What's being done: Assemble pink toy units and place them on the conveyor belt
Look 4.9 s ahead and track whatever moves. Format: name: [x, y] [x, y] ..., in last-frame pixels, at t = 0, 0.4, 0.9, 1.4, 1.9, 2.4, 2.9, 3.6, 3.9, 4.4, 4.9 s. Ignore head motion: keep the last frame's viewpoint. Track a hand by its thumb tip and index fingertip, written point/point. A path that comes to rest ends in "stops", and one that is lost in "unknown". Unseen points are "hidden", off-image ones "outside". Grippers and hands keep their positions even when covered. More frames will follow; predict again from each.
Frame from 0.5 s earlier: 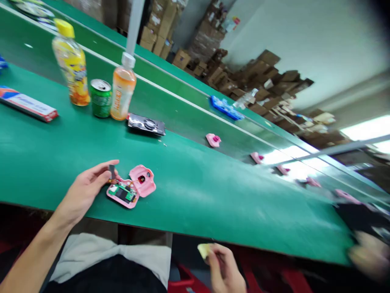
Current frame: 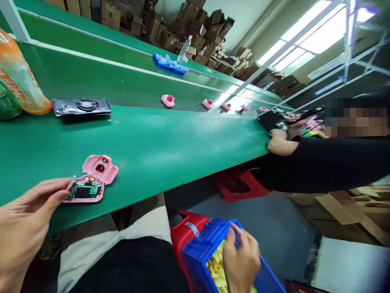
pink toy camera: [91, 181] [95, 180] [96, 182] [98, 178] [100, 180] [99, 182] [91, 188] [49, 176] [33, 166] [58, 159] [76, 159]
left hand: [68, 187]/[66, 180] [90, 208]/[92, 194] [81, 199]/[90, 191] [80, 199]/[88, 193] [87, 208]/[92, 193] [87, 210]/[93, 197] [83, 211]/[83, 201] [13, 177]/[45, 155] outside/[38, 153] [33, 158]/[50, 153] [59, 155]/[64, 152]
right hand: [226, 226]/[224, 221] [97, 200]/[86, 199] [107, 201]/[97, 202] [106, 193]/[98, 195] [101, 201]/[94, 198] [75, 140]/[101, 154] unknown

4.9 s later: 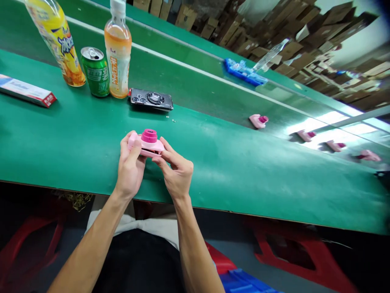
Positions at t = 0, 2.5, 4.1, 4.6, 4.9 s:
pink toy camera: [148, 144] [234, 93] stops
pink toy camera: hidden hidden hidden [21, 133] [34, 124]
right hand: [152, 155]/[150, 152] [185, 122]/[181, 124] [207, 114]/[211, 112] [200, 113]/[205, 114] [199, 112]/[205, 112]

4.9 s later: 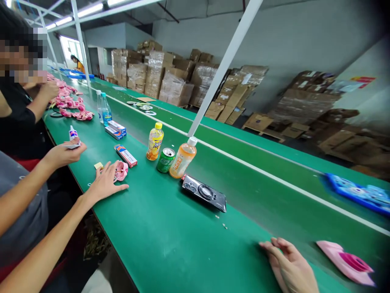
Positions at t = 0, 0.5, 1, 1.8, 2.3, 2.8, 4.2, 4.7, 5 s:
pink toy camera: [119, 171] [194, 271] outside outside [174, 274] [177, 269] [180, 284] [179, 281] [179, 279]
yellow backing paper: [98, 166] [160, 230] [167, 241] [168, 248] hidden hidden hidden hidden hidden
left hand: [126, 176]/[120, 163] outside/[194, 251] [171, 250]/[171, 243] [174, 247]/[179, 232] [172, 237]/[165, 218] [168, 290]/[184, 285] [166, 276]/[176, 276] outside/[179, 281] [166, 292]/[177, 284]
right hand: [261, 236]/[274, 240] [210, 282]/[206, 262] [177, 244]/[170, 239] [179, 252]/[169, 252] unknown

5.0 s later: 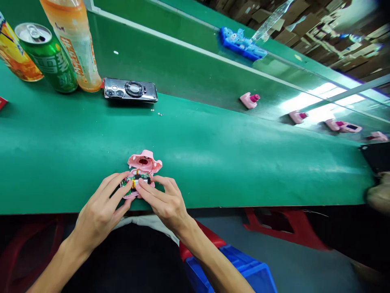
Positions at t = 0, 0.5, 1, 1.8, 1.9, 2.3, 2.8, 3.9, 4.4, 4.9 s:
pink toy camera: [141, 173] [125, 195] hidden hidden hidden hidden hidden hidden hidden [169, 67]
left hand: [131, 193]/[135, 183] [129, 196]/[133, 183] [121, 199]/[110, 169] [71, 129]/[101, 116] [60, 123]/[93, 113] [43, 107]/[77, 100] [53, 100]/[73, 93] [69, 97]/[93, 103] [93, 111]/[111, 116] [70, 186]/[53, 145]
right hand: [145, 190]/[136, 185] [133, 144]/[151, 160] [131, 161]/[143, 163] [94, 116]/[85, 108] [97, 88]/[117, 106] [74, 108]/[94, 116] [78, 87]/[90, 109] [112, 126]/[108, 117] [148, 133]/[150, 117] unknown

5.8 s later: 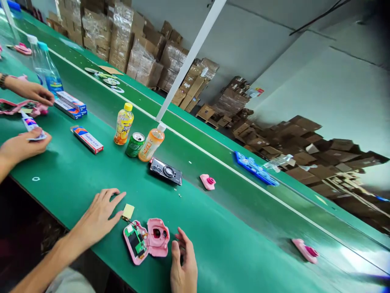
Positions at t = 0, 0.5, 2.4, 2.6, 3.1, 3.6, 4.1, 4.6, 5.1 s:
pink toy camera: [146, 240] [140, 242] [141, 225] [142, 226] [141, 227] [140, 230] stops
left hand: [123, 211]/[128, 197] [131, 215]/[134, 207] [133, 239]/[142, 226] [133, 243]/[142, 231] [128, 252]/[138, 237] [126, 232]/[135, 230] [127, 238]/[134, 233] [126, 249]/[137, 238] [124, 251]/[136, 240]
right hand: [172, 241]/[174, 230] [134, 204]/[128, 208] outside/[176, 268] [137, 252]/[129, 240] [142, 257]/[133, 249] [146, 251]/[137, 242] [136, 255]/[133, 241] [148, 254]/[144, 252] [126, 210]/[142, 220]

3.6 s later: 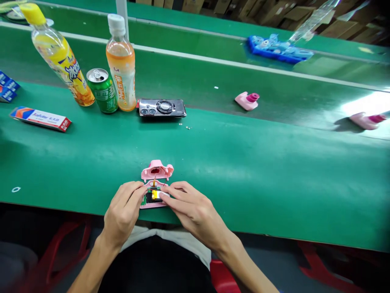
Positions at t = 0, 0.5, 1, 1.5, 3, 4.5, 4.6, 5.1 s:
pink toy camera: [155, 184] [155, 183] [155, 184] [156, 186] [112, 145] [219, 95] [224, 91] [225, 89]
red, white and blue glue box: hidden hidden hidden hidden hidden [172, 101] [172, 101] [166, 107]
left hand: [141, 192]/[149, 187] [145, 197]/[149, 190] [148, 205]/[154, 192] [148, 206]/[155, 194] unknown
right hand: [168, 201]/[155, 198] [160, 205]/[153, 195] [171, 203]/[167, 201] [130, 174]/[152, 175] [110, 159]/[109, 149] [216, 96]/[219, 94] [222, 87]/[226, 86] [189, 78]/[196, 73]

